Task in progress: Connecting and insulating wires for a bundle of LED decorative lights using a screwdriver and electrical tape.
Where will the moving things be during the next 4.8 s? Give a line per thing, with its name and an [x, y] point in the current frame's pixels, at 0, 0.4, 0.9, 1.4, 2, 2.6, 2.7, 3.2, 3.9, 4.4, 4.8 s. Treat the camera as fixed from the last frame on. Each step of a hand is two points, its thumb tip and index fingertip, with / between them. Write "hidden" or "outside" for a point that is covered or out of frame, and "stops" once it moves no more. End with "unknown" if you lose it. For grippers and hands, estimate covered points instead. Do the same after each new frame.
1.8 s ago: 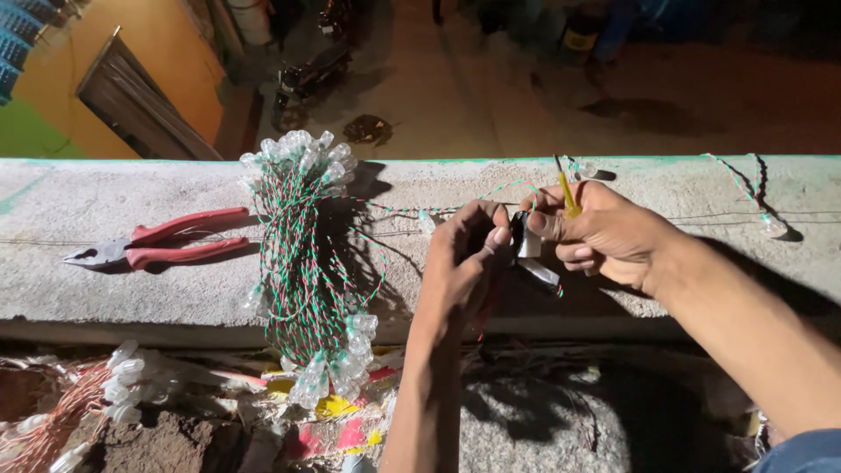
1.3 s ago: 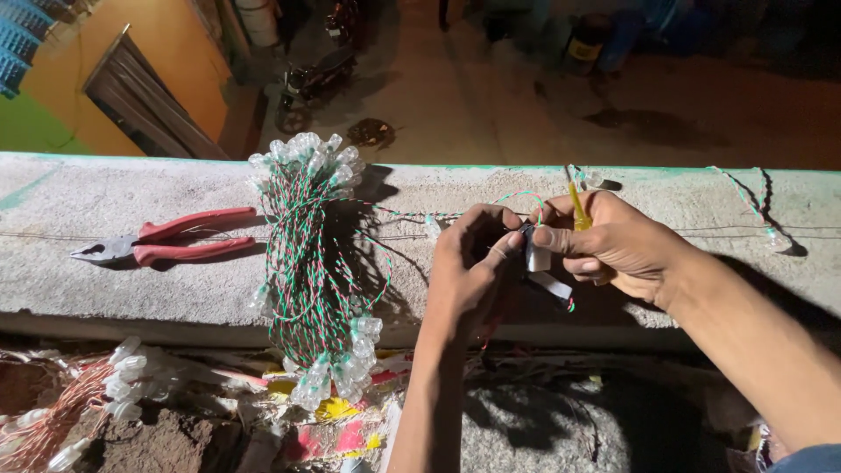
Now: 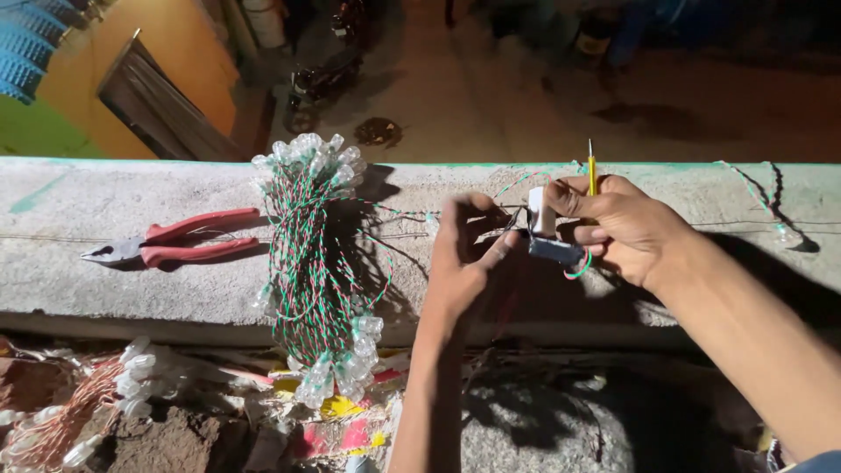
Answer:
yellow screwdriver: [593, 177] [589, 182] [588, 184] [599, 169] [560, 258] [545, 239] [546, 236] [594, 216] [576, 258] [591, 254] [583, 232]
black and white light controller modules with wires: [547, 236] [545, 242] [549, 235] [551, 238] [536, 245] [499, 248] [502, 245] [529, 227] [489, 223] [505, 237] [518, 244]
left hand: [518, 236]/[497, 217] [514, 229]/[509, 220] [523, 241]/[518, 246] [505, 250]/[506, 247] [511, 224]/[510, 220] [480, 220]/[489, 215] [479, 220]/[478, 204] [527, 239]/[510, 224] [471, 211]/[474, 213] [487, 228]/[471, 196] [497, 240]/[507, 212]
right hand: [553, 189]/[550, 199] [537, 207]/[538, 208] [547, 192]/[547, 194] [559, 166]/[559, 175] [528, 267]/[544, 242] [515, 270]/[511, 243] [514, 266]/[510, 244] [539, 233]/[546, 230] [526, 267]/[530, 241] [549, 247]/[542, 242] [550, 235]/[543, 229]

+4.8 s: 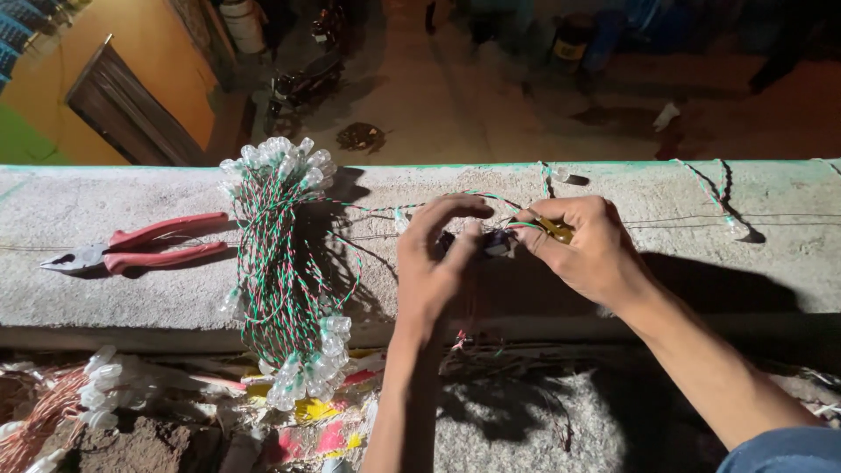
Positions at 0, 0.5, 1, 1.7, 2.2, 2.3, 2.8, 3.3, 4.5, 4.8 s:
yellow screwdriver: [552, 229] [551, 205] [570, 257] [568, 215] [574, 224] [584, 237] [563, 246] [577, 244] [594, 251] [594, 251]
black and white light controller modules with wires: [489, 243] [491, 244] [485, 241] [511, 233] [514, 244] [513, 241] [472, 280] [453, 272] [463, 280] [483, 270]
left hand: [467, 239]/[476, 211] [471, 262]/[466, 202] [460, 258]/[461, 208] [450, 293]/[439, 290] [457, 358]/[458, 308] [438, 341]/[442, 301] [412, 287]/[405, 259] [399, 251]/[400, 253] [330, 230]/[402, 208] [423, 233]/[478, 222]
right hand: [519, 233]/[513, 227] [516, 217]/[505, 218] [527, 238]/[532, 203] [541, 194]/[523, 200] [560, 205]/[553, 196] [567, 214]/[557, 200] [535, 269]/[541, 201] [553, 245]/[561, 198] [518, 328]/[509, 315] [531, 263]/[503, 250]

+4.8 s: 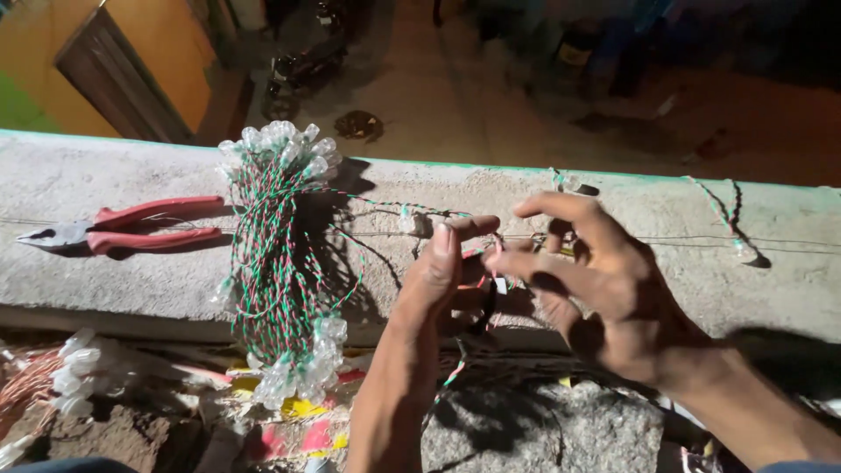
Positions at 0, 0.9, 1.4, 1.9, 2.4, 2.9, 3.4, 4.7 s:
red-handled pliers: [113, 230] [113, 230] [113, 230] [113, 230] [129, 266] [129, 224] [224, 125] hidden
black and white light controller modules with wires: [491, 276] [462, 270] [470, 268] [425, 293] stops
left hand: [433, 234]/[488, 225] [428, 302]/[419, 246] [436, 251]/[436, 256] [296, 240]/[277, 170] [64, 282]/[89, 213] [103, 251]/[109, 210] [203, 179]/[210, 154] [409, 361]/[400, 359]
right hand: [541, 271]/[512, 256] [573, 279]/[567, 248] [654, 327]/[649, 309] [477, 407]/[478, 397] [505, 442]/[495, 431] [439, 272]/[441, 256] [356, 293]/[334, 201] unknown

